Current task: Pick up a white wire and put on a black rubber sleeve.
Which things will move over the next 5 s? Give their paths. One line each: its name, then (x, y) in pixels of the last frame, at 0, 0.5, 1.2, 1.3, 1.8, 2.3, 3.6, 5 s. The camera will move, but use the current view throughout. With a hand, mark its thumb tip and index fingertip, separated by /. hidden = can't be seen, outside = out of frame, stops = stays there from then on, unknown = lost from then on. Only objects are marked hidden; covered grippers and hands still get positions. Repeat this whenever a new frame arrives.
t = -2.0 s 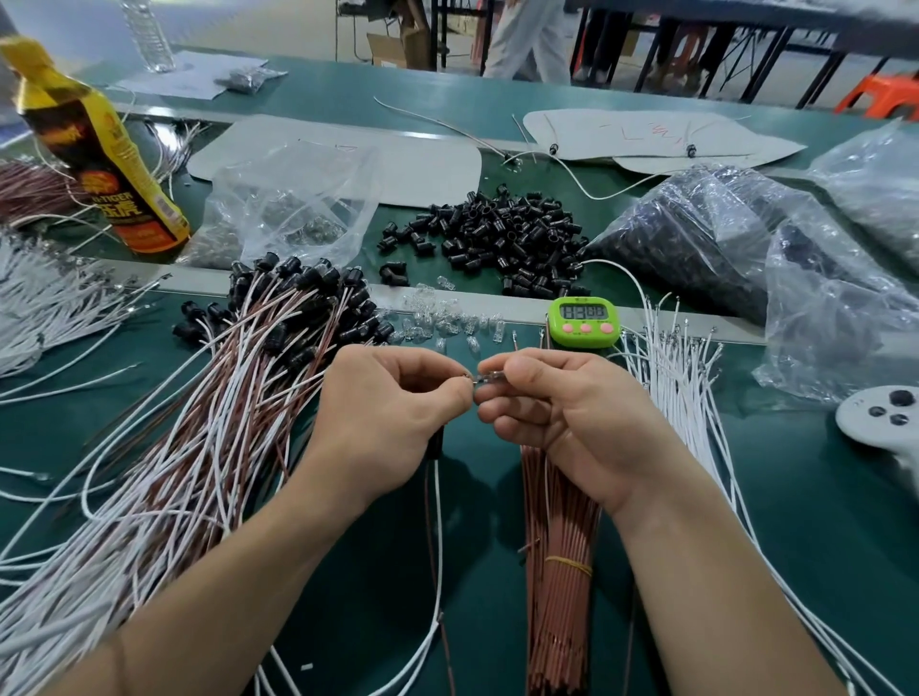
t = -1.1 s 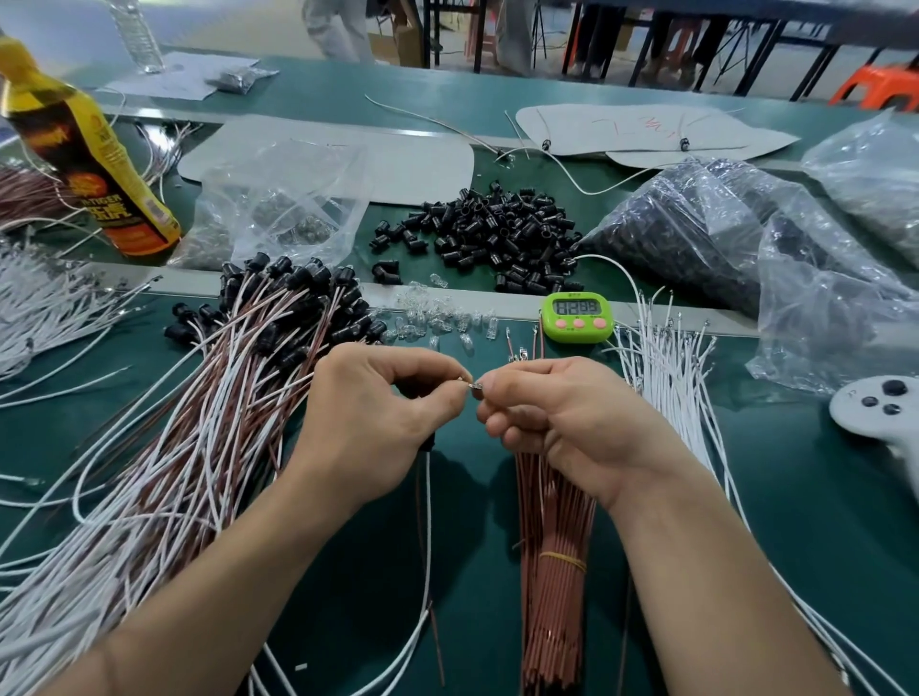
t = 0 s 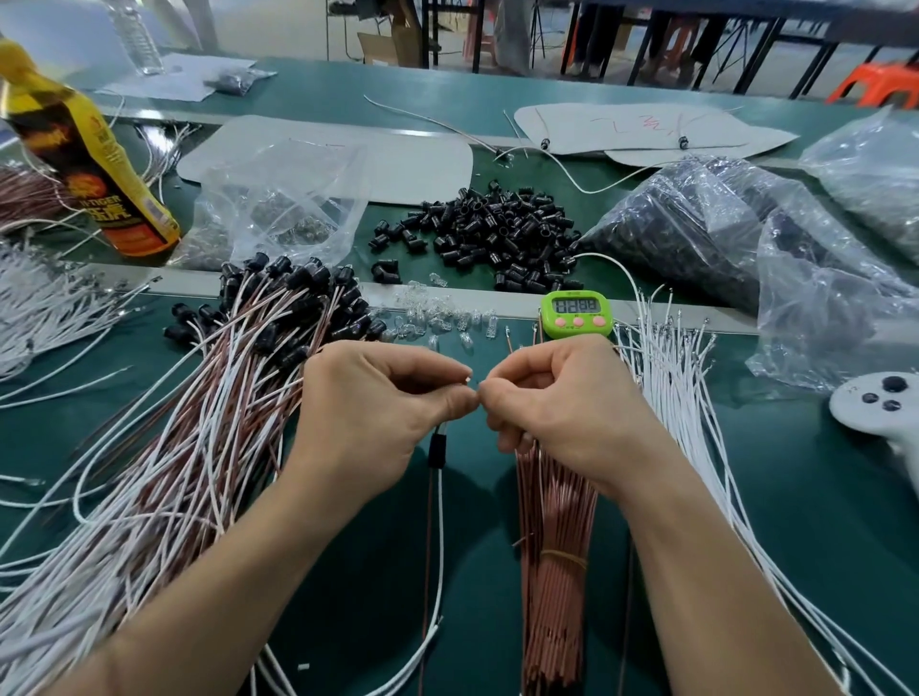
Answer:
white and brown wire pair: (438, 552) (447, 561) (443, 575) (442, 575) (452, 584) (453, 582) (452, 582) (435, 563)
black rubber sleeve: (437, 451) (445, 464) (447, 477) (448, 477) (458, 486) (455, 484) (453, 485) (434, 465)
small clear bulb: hidden hidden hidden hidden hidden (490, 395) (489, 396) (469, 385)
left hand: (481, 396)/(473, 372) (480, 403)/(477, 383) (493, 418)/(504, 396) (492, 415)/(505, 395) (484, 417)/(486, 414) (487, 411)/(486, 409) (476, 413)/(487, 399) (469, 398)/(472, 371)
right hand: (483, 390)/(479, 404) (481, 392)/(483, 409) (483, 416)/(493, 430) (483, 415)/(492, 428) (478, 399)/(484, 422) (485, 415)/(480, 382) (489, 412)/(482, 386) (477, 385)/(460, 378)

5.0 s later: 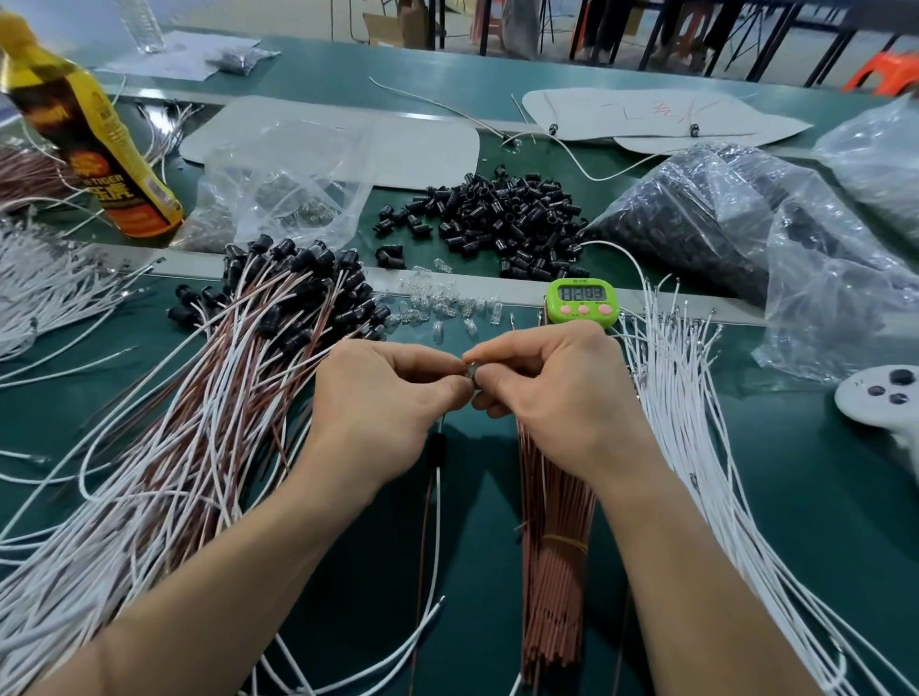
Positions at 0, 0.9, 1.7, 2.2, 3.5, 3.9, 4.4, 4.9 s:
white and brown wire pair: (437, 545) (441, 545) (441, 548) (453, 527) (410, 520) (411, 527) (404, 528) (382, 528)
black rubber sleeve: (437, 449) (444, 447) (442, 453) hidden (488, 371) (487, 380) (489, 372) (485, 366)
small clear bulb: (472, 370) (482, 365) (487, 372) (523, 344) (510, 354) (508, 360) (507, 356) (502, 353)
left hand: (472, 384)/(476, 356) (481, 379)/(468, 336) (486, 384)/(490, 363) (500, 398)/(489, 369) (475, 388)/(484, 376) (488, 374)/(503, 394) (483, 391)/(478, 382) (478, 386)/(482, 377)
right hand: (480, 371)/(464, 363) (486, 370)/(474, 363) (488, 376)/(479, 375) (525, 345)/(522, 337) (514, 356)/(507, 352) (511, 359)/(505, 349) (507, 361)/(498, 347) (497, 358)/(487, 335)

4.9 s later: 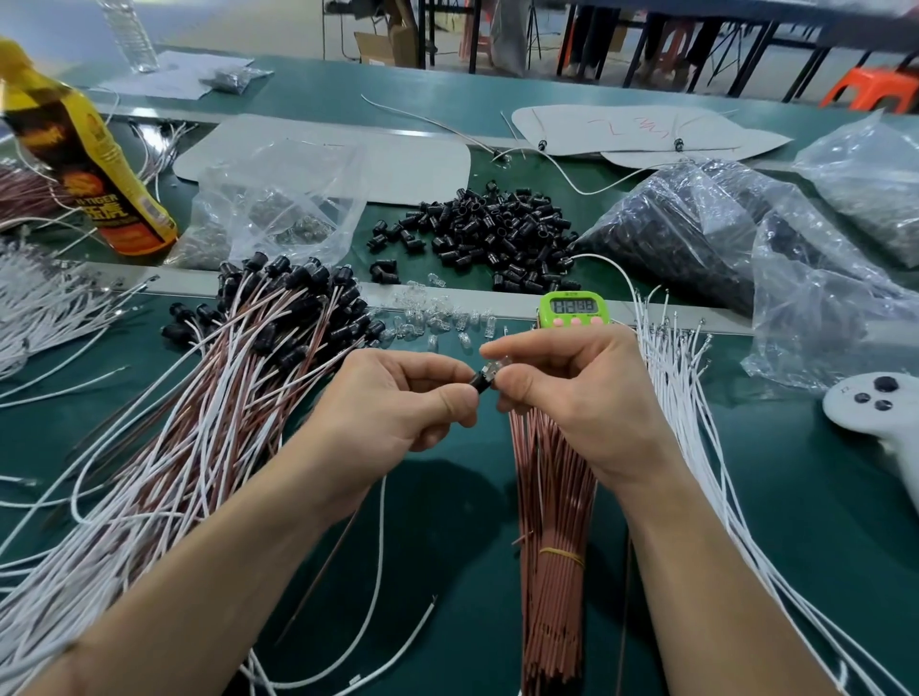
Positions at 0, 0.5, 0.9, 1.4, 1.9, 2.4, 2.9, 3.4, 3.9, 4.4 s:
small clear bulb: (497, 367) (504, 369) (503, 367) (490, 367) (504, 373) (503, 364) (496, 373) (496, 381) (495, 374) (502, 385)
left hand: (474, 400)/(478, 391) (487, 408)/(490, 392) (492, 398)/(496, 382) (473, 387)/(472, 382) (478, 394)/(484, 386) (479, 389)/(482, 382) (472, 387)/(480, 385) (488, 399)/(486, 390) (481, 381)/(495, 375) (491, 406)/(500, 385)
right hand: (493, 372)/(482, 350) (501, 373)/(494, 369) (501, 373)/(492, 367) (487, 370)/(477, 357) (492, 395)/(487, 368) (487, 383)/(485, 367) (506, 355)/(483, 368) (505, 360)/(488, 370) (482, 396)/(481, 365) (489, 398)/(488, 389)

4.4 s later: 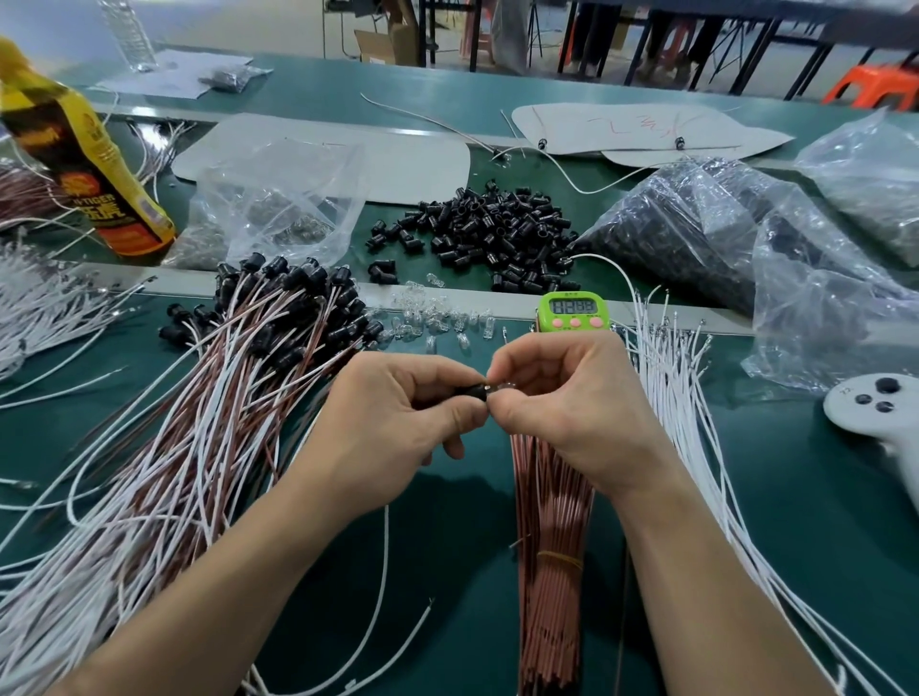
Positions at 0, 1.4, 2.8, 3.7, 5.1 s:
black rubber sleeve: (472, 393) (462, 383) (483, 399) (488, 391) (493, 405)
left hand: (488, 408)/(497, 387) (475, 392)/(484, 369) (480, 414)/(486, 400) (479, 394)/(481, 397) (486, 393)/(469, 437)
right hand: (486, 401)/(485, 391) (491, 391)/(490, 358) (504, 393)/(499, 380) (507, 384)/(487, 372) (509, 399)/(484, 392)

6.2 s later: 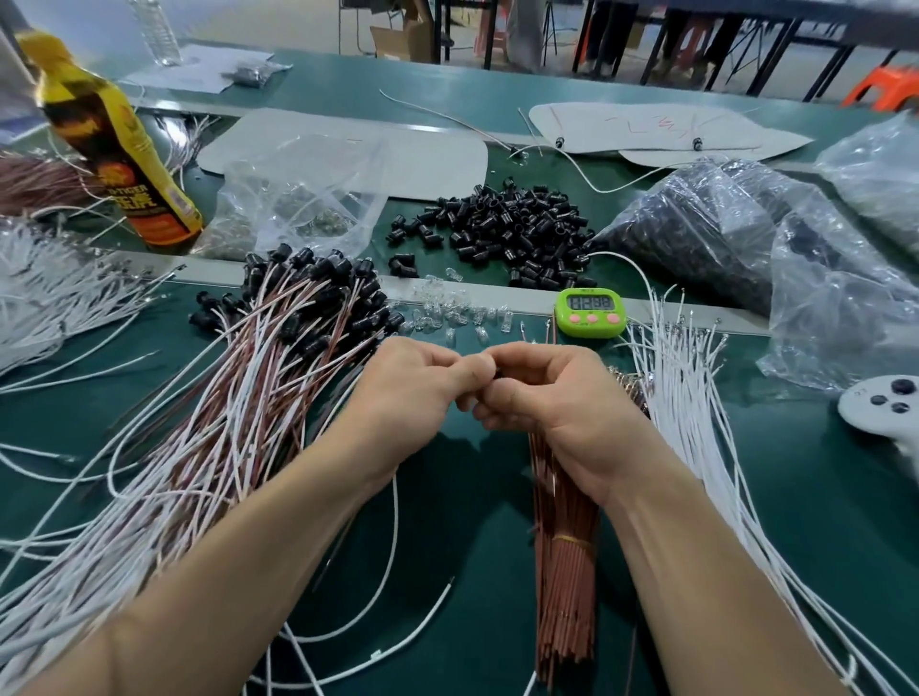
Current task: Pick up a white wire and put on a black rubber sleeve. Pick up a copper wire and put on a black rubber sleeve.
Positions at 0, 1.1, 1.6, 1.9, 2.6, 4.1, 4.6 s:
white and brown wire pair: (395, 524) (192, 286) (226, 377) (245, 418) hidden hidden hidden
black rubber sleeve: hidden (357, 240) (326, 257) (344, 247) stops
left hand: (488, 360)/(467, 414) (73, 278)/(83, 301) (186, 374)/(177, 388) (271, 334)/(254, 333) (459, 329)/(446, 336) (507, 239)/(522, 240) (445, 337)/(445, 327)
right hand: (480, 393)/(467, 376) (370, 222)/(362, 229) (326, 239)/(342, 259) (342, 320)/(337, 343) (535, 438)/(552, 438) (503, 357)/(490, 346) (537, 307)/(522, 321)

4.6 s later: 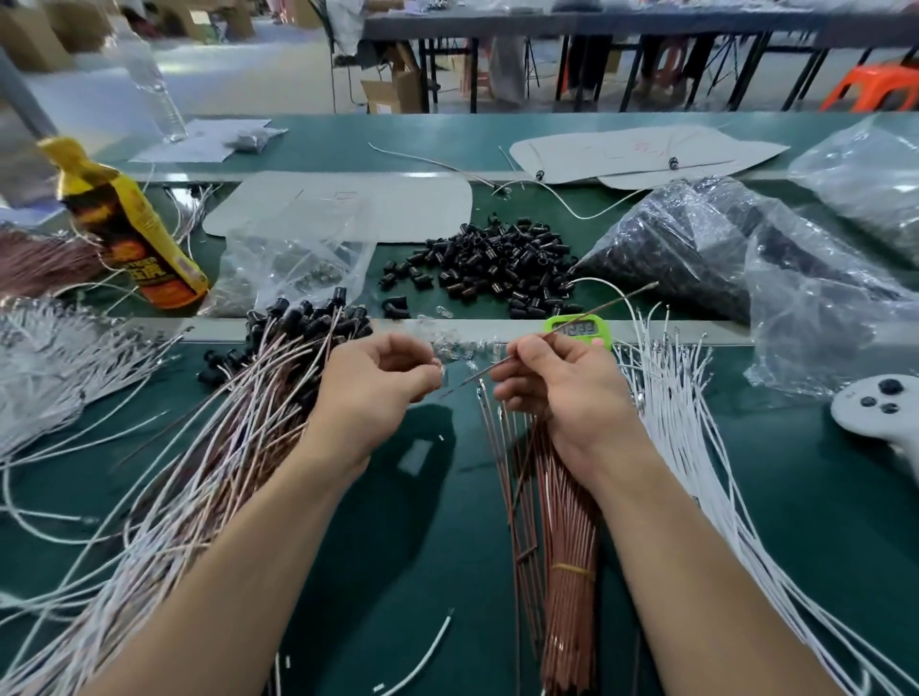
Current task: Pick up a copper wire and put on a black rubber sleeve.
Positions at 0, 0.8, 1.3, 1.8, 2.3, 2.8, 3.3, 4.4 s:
copper-brown wire: (549, 333) (576, 328) (578, 337) (571, 345) (579, 345) (585, 350) (593, 347) (594, 341)
black rubber sleeve: hidden (442, 385) (444, 383) (442, 382) (450, 378) (453, 385) (460, 381) (460, 368)
left hand: (438, 375)/(437, 366) (455, 404)/(457, 381) (460, 400)/(460, 376) (466, 395)/(466, 365) (471, 388)/(472, 359) (476, 395)/(476, 363) (480, 392)/(456, 331) (473, 384)/(466, 357)
right hand: (522, 340)/(508, 355) (525, 343)/(524, 348) (516, 344)/(519, 351) (515, 349)/(512, 361) (505, 365)/(514, 367) (503, 371)/(514, 371) (495, 364)/(497, 376) (490, 371)/(495, 377)

